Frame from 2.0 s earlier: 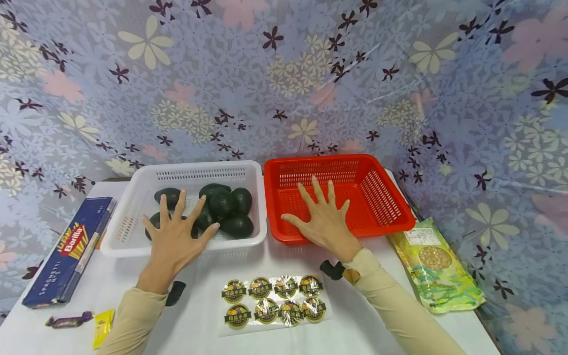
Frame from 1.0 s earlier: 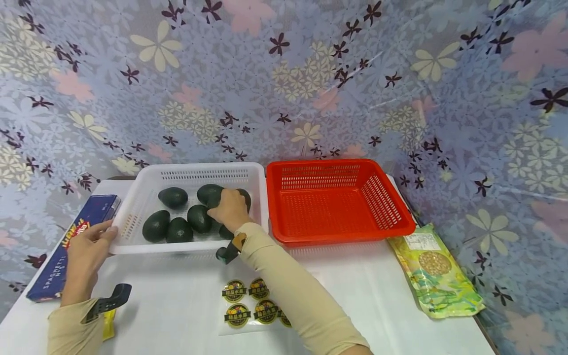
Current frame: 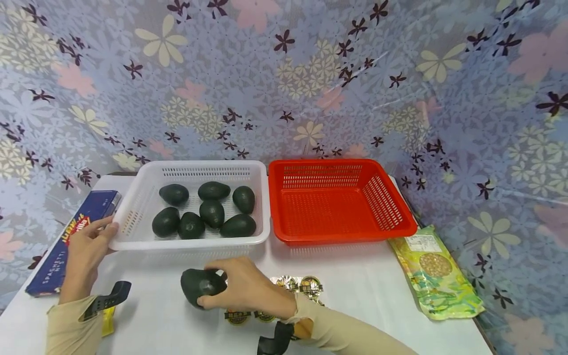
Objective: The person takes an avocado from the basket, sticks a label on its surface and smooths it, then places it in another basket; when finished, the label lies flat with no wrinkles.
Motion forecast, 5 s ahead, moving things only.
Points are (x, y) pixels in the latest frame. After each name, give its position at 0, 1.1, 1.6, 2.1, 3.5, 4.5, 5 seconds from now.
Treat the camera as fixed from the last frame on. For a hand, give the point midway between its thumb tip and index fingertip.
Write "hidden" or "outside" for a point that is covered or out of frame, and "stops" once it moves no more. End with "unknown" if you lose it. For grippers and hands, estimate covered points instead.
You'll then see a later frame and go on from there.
dark green avocado: (202, 287) (220, 268) (219, 266) (219, 266) (221, 272) stops
round gold and black label: (261, 287) (261, 287) (261, 287) (258, 288) (224, 267) (224, 272) (227, 275)
right hand: (208, 283) (239, 263) (265, 283) (267, 283) (230, 257) (236, 274) (243, 280)

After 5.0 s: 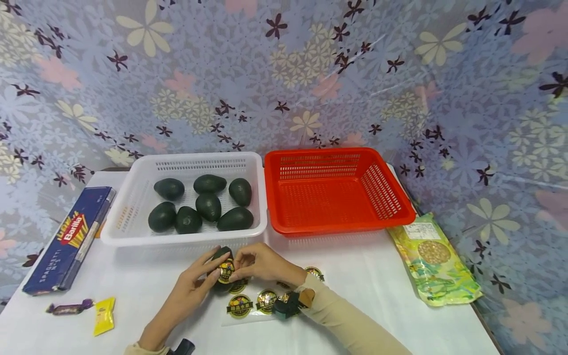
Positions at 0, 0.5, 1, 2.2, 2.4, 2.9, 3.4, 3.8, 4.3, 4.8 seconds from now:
dark green avocado: (222, 270) (221, 270) (222, 270) (301, 191) (305, 202) (308, 213) stops
round gold and black label: (225, 270) (226, 271) (226, 271) (306, 191) (308, 202) (311, 207) (314, 211) stops
left hand: (233, 262) (237, 266) (238, 268) (319, 196) (321, 203) (320, 199) (173, 203) (113, 219) (121, 220) (121, 219)
right hand: (242, 274) (277, 262) (411, 199) (412, 200) (411, 200) (411, 201) (407, 196) (320, 191) (248, 209) (239, 217)

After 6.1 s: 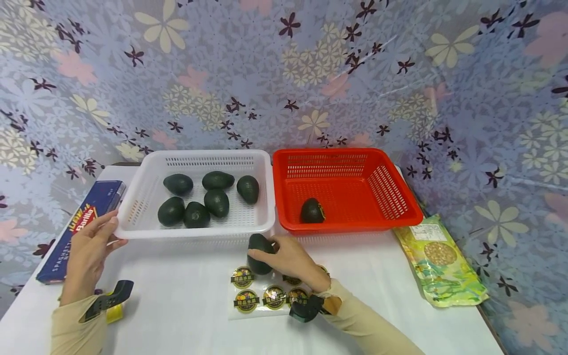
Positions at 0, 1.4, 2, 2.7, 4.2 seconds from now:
dark green avocado: (260, 253) (235, 250) (235, 250) (235, 250) (251, 269)
round gold and black label: (292, 277) (292, 277) (293, 275) (294, 280) (276, 261)
left hand: (132, 211) (290, 304) (297, 316) (298, 317) (265, 261)
right hand: (264, 254) (299, 274) (299, 273) (300, 276) (279, 258)

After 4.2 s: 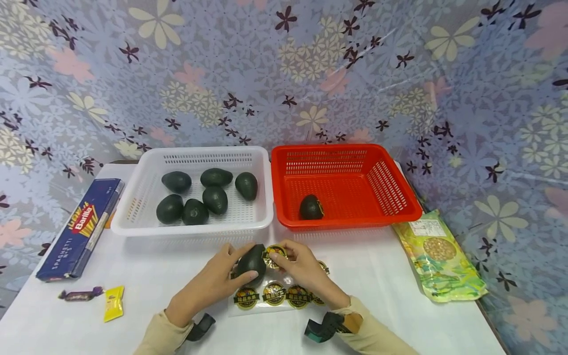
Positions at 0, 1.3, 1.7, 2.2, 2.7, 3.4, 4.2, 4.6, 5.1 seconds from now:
dark green avocado: (249, 266) (248, 269) (245, 267) (250, 267) (250, 268) (251, 269) (302, 188) (308, 210) (299, 210)
round gold and black label: (275, 257) (253, 265) (249, 266) (255, 267) (257, 268) (257, 268) (309, 191) (306, 197) (301, 205)
left hand: (264, 258) (265, 265) (261, 261) (262, 258) (268, 263) (270, 264) (322, 190) (323, 201) (283, 192)
right hand: (278, 255) (264, 263) (261, 270) (269, 270) (310, 239) (417, 197) stops

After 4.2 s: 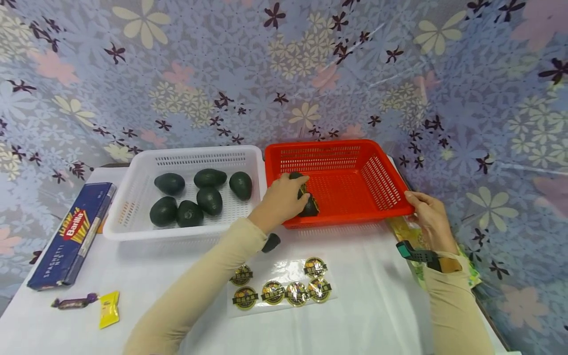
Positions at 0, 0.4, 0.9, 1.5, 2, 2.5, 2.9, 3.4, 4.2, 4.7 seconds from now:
dark green avocado: (296, 186) (303, 207) (293, 208) stops
dark green avocado: (240, 184) (240, 184) (240, 184) (240, 184) (240, 184) (239, 186) (236, 191) (232, 194) (261, 245) (276, 248)
round gold and black label: (303, 189) (299, 195) (295, 203) stops
left hand: (316, 187) (317, 199) (277, 191) (128, 210) (128, 210) (127, 209) (127, 209) (120, 208) stops
right hand: (410, 191) (410, 192) (410, 191) (386, 182) (275, 177) (238, 179) (242, 188) (242, 196) (266, 240) (283, 249)

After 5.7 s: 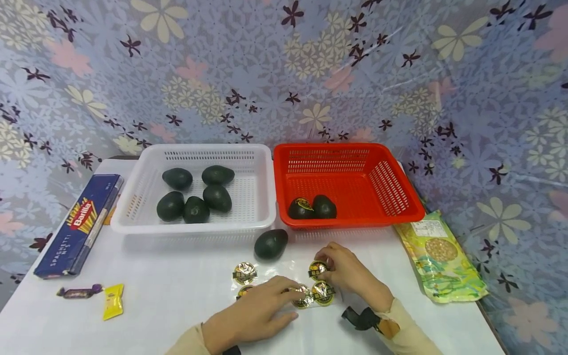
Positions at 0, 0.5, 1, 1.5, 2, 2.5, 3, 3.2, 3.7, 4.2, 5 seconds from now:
dark green avocado: (271, 244) (271, 244) (271, 244) (270, 249) (270, 255) (266, 260) (266, 260) (265, 262) (268, 264) (268, 266) (326, 230)
round gold and black label: (319, 270) (318, 271) (315, 253) (291, 250) (280, 252) (272, 255) (265, 257) (270, 257) (274, 258) (275, 263) (334, 229)
left hand: (307, 300) (322, 317) (306, 272) (284, 244) (283, 248) (282, 254) (277, 252) (277, 251) (283, 254) (284, 257) (343, 221)
right hand: (324, 268) (323, 267) (319, 250) (297, 244) (284, 243) (280, 247) (278, 256) (283, 261) (290, 265) (389, 206) (421, 193)

